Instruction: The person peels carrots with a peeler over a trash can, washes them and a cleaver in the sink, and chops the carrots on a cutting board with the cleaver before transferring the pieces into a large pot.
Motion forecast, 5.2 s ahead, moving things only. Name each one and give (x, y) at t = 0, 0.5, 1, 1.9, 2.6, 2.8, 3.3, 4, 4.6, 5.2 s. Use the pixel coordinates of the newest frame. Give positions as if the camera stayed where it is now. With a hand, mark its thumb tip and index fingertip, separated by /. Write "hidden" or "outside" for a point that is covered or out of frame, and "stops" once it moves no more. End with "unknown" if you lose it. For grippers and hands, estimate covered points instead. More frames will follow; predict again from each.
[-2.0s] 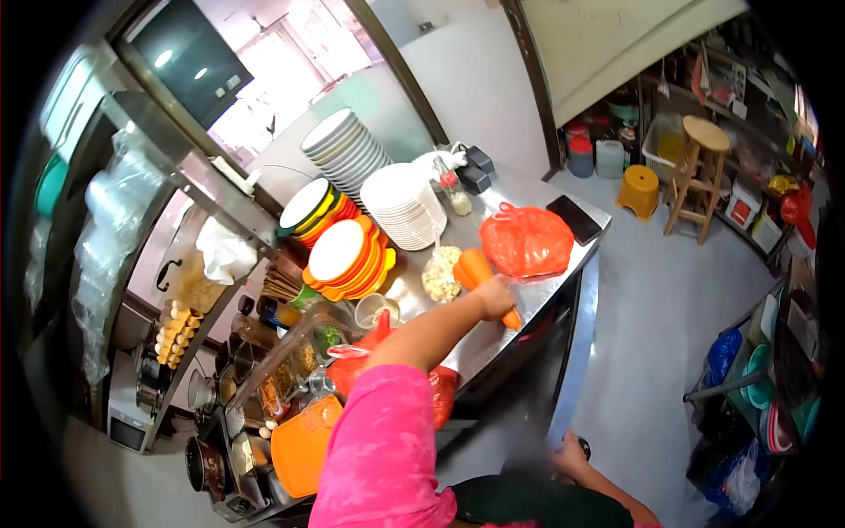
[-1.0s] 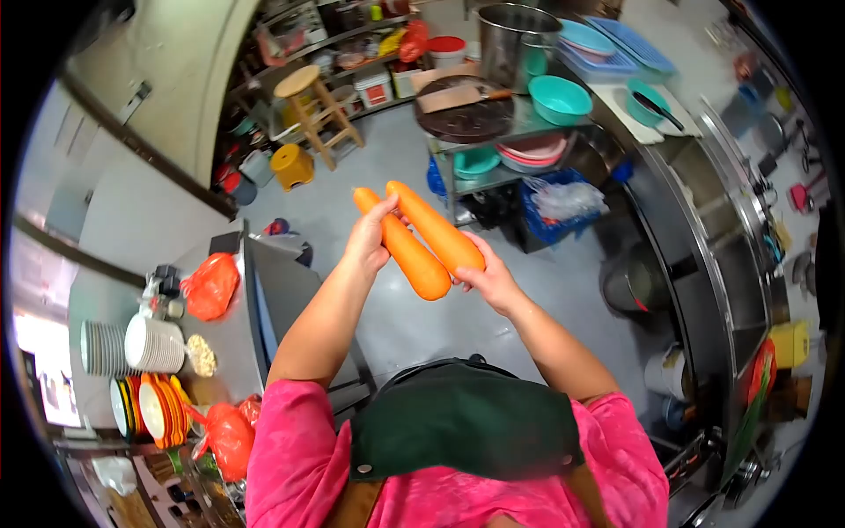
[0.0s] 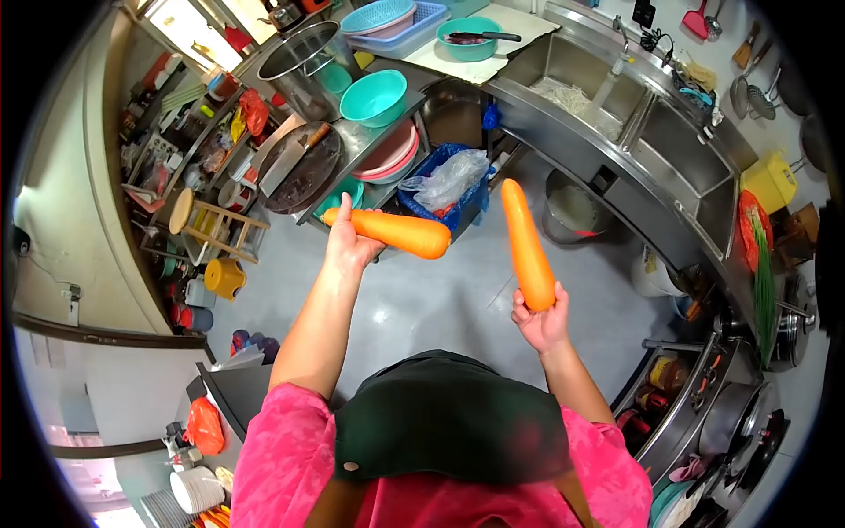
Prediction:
orange carrot: (392, 231) (406, 149) (459, 77) (457, 64) stops
orange carrot: (528, 247) (546, 176) (566, 107) (578, 57) (546, 52) (543, 52) (517, 51) (520, 68) (507, 70) (506, 42)
empty teal plastic bowl: (374, 99) (374, 99) (374, 99) (374, 99) (373, 98) (379, 106) (375, 202) (358, 174) hidden hidden
left hand: (343, 195)/(364, 206) (370, 139)/(391, 140) (436, 61)/(437, 70) (468, 67)/(450, 74) (385, 110)/(395, 115) (395, 130)/(395, 133) (386, 225)/(386, 226) (408, 165)/(409, 167) (498, 50)/(508, 60) (495, 30)/(507, 38)
right hand: (560, 281)/(527, 282) (572, 208)/(542, 206) (587, 126)/(564, 129) (608, 65)/(590, 72) (578, 56)/(561, 68) (574, 56)/(557, 68) (547, 50)/(532, 64) (541, 69)/(535, 80) (652, 72)/(652, 71) outside

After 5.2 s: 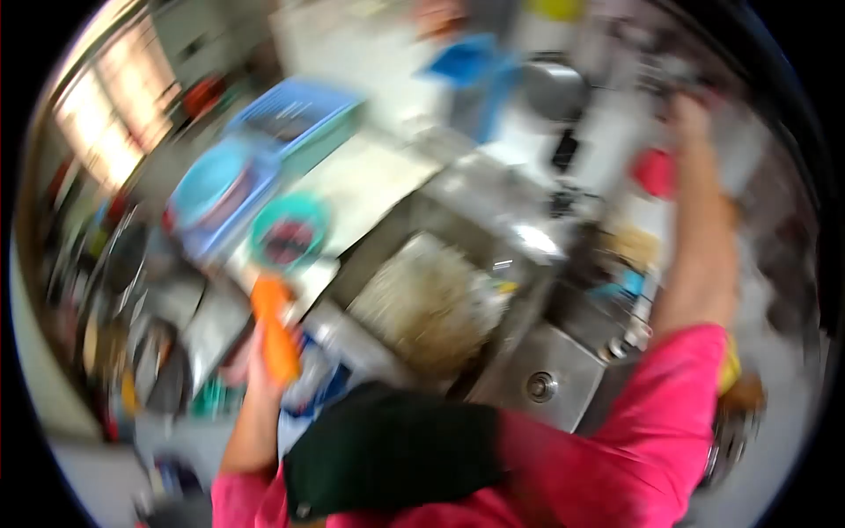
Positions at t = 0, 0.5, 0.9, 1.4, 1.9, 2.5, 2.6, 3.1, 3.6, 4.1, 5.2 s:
orange carrot: (276, 337) (213, 364) (174, 396) (137, 416) (117, 438) (171, 425) (191, 420) (272, 401) (288, 423) (285, 425) (274, 426)
black-handled peeler: hidden hidden (394, 283) (266, 427) (248, 430) (259, 404) (269, 389) (260, 383) (283, 382) (266, 404) (301, 391)
left hand: (258, 322)/(283, 319) (194, 367)/(214, 349) (154, 396)/(176, 380) (123, 416)/(131, 399) (108, 443)/(108, 409) (156, 424)/(169, 412) (175, 416)/(191, 408) (260, 396)/(273, 390) (275, 417)/(288, 413) (275, 423)/(285, 417) (266, 425)/(277, 418)
right hand: (668, 89)/(665, 93) (638, 60)/(652, 50) (393, 296)/(391, 261) (264, 425)/(268, 429) (251, 449)/(253, 441) (257, 427)/(254, 417) (262, 408)/(261, 400) (256, 394)/(256, 389) (279, 399)/(285, 398) (259, 413)/(265, 412) (294, 403)/(303, 406)

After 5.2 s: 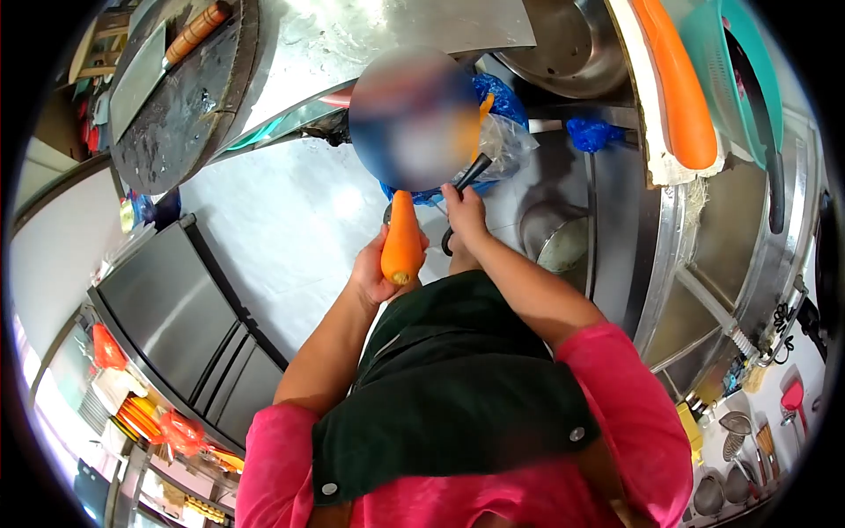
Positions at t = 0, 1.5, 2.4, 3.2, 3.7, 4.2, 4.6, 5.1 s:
black-handled peeler: (463, 181) (416, 207) (449, 164) (457, 181) (443, 172) (415, 181) (446, 195) (426, 148)
left hand: (383, 226)/(415, 226) (381, 224)/(413, 227) (389, 234)/(425, 245) (375, 228)/(413, 234) (379, 239)/(418, 248) (370, 232)/(407, 235) (361, 232)/(395, 232) (361, 244)/(401, 250)
right hand: (440, 194)/(449, 203) (396, 225)/(408, 218) (429, 174)/(439, 180) (430, 192)/(437, 201) (422, 180)/(433, 188) (392, 210)/(407, 204) (420, 212)/(428, 217) (404, 168)/(414, 173)

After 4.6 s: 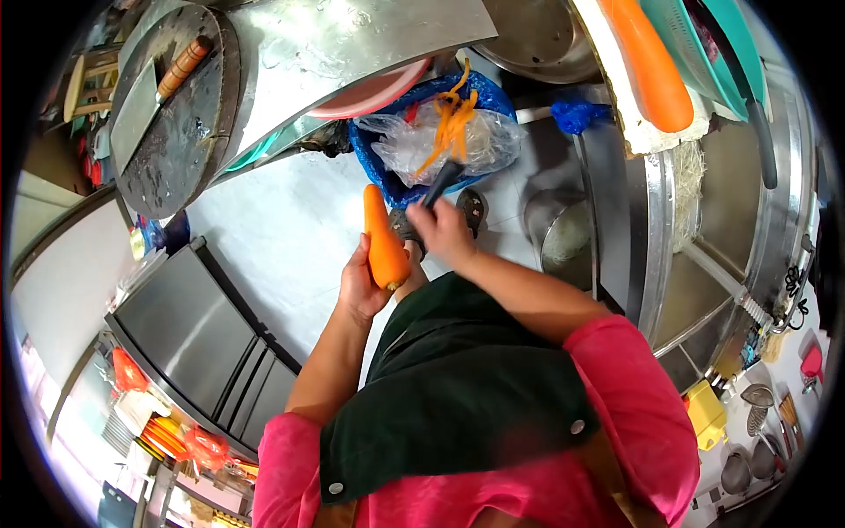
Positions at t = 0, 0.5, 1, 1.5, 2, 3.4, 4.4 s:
orange carrot: (650, 63) (650, 63) (650, 63) (650, 63) (650, 63) (642, 42) (447, 152)
orange carrot: (383, 239) (387, 249) (385, 240) (370, 244) (384, 261) (275, 65) (275, 65)
black-handled peeler: (434, 191) (413, 148) (396, 225) (425, 206) (421, 164) (688, 118) (480, 192)
left hand: (357, 235)/(391, 232) (357, 246)/(397, 248) (362, 241)/(395, 238) (354, 244)/(383, 243) (364, 259)/(395, 265) (355, 153)/(330, 131) (415, 157)/(421, 156)
right hand: (411, 210)/(420, 214) (393, 170)/(405, 174) (382, 249)/(393, 236) (408, 213)/(417, 218) (405, 181)/(417, 183) (655, 108)/(680, 96) (455, 188)/(481, 167)

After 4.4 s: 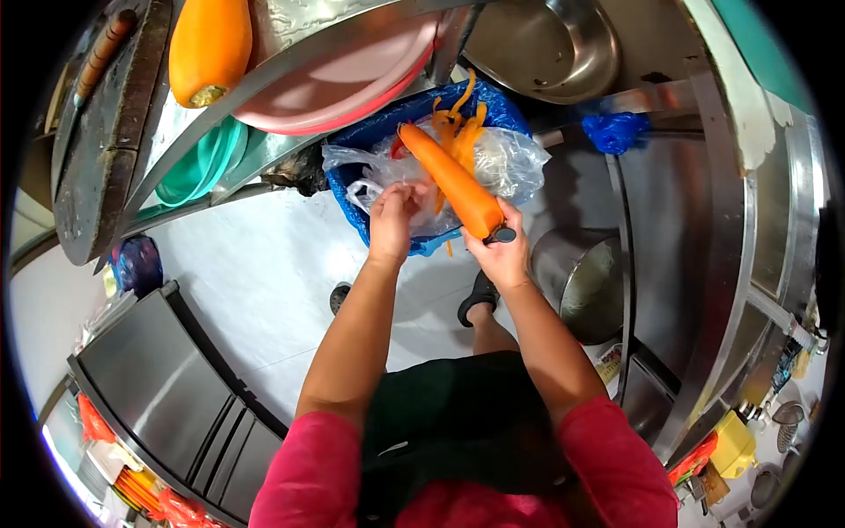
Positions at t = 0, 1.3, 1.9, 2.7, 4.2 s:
orange carrot: (453, 182) (479, 167) (481, 197) (487, 187) (399, 251)
black-handled peeler: (499, 236) (533, 236) (533, 264) (530, 248) hidden
clear plastic bag: (449, 174) (429, 176) (436, 177) (437, 176) (437, 207)
left hand: (409, 188)/(417, 187) (382, 211)/(389, 198) (385, 211)/(386, 201) (398, 208)/(402, 198) (406, 297)/(402, 242)
right hand: (465, 231)/(500, 201) (482, 223)/(524, 195) (485, 251)/(524, 223) (516, 230)/(524, 227) (437, 259)/(444, 258)

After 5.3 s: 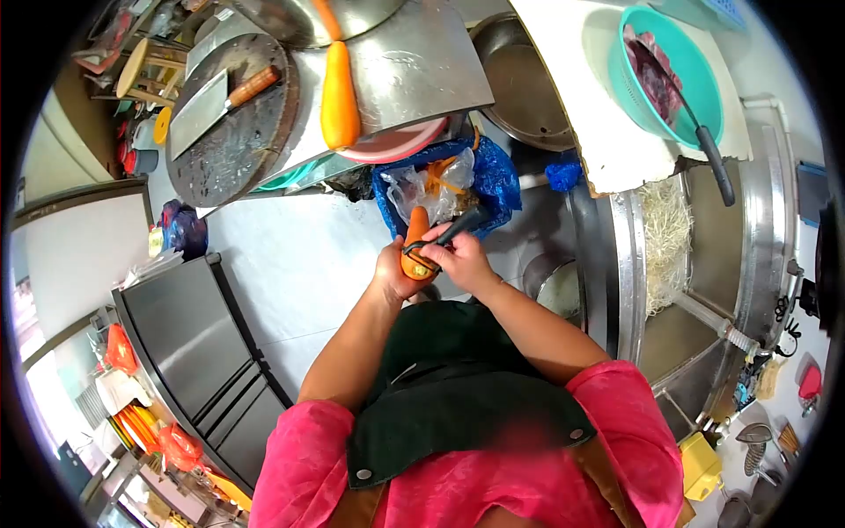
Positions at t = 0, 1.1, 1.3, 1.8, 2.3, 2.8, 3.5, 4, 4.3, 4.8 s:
orange carrot: (419, 246) (403, 255) (408, 262) (399, 250) (400, 263) (400, 261) (404, 262) (398, 245) (405, 259) (400, 250)
black-handled peeler: (446, 235) (423, 234) (441, 203) (423, 228) (449, 246) (437, 228) (441, 229) (411, 215) (446, 228) (422, 208)
left hand: (401, 237)/(428, 233) (389, 245)/(413, 248) (395, 242)/(420, 252) (389, 242)/(411, 242) (387, 252)/(411, 260) (385, 247)/(412, 255) (388, 246)/(417, 258) (389, 237)/(410, 238) (390, 247)/(417, 257) (391, 239)/(411, 240)
right hand: (428, 246)/(428, 237) (405, 233)/(412, 238) (417, 212)/(428, 218) (405, 230)/(412, 238) (440, 243)/(447, 257) (426, 220)/(434, 228) (431, 218)/(438, 227) (393, 225)/(404, 225) (434, 229)/(438, 241) (403, 215)/(413, 219)

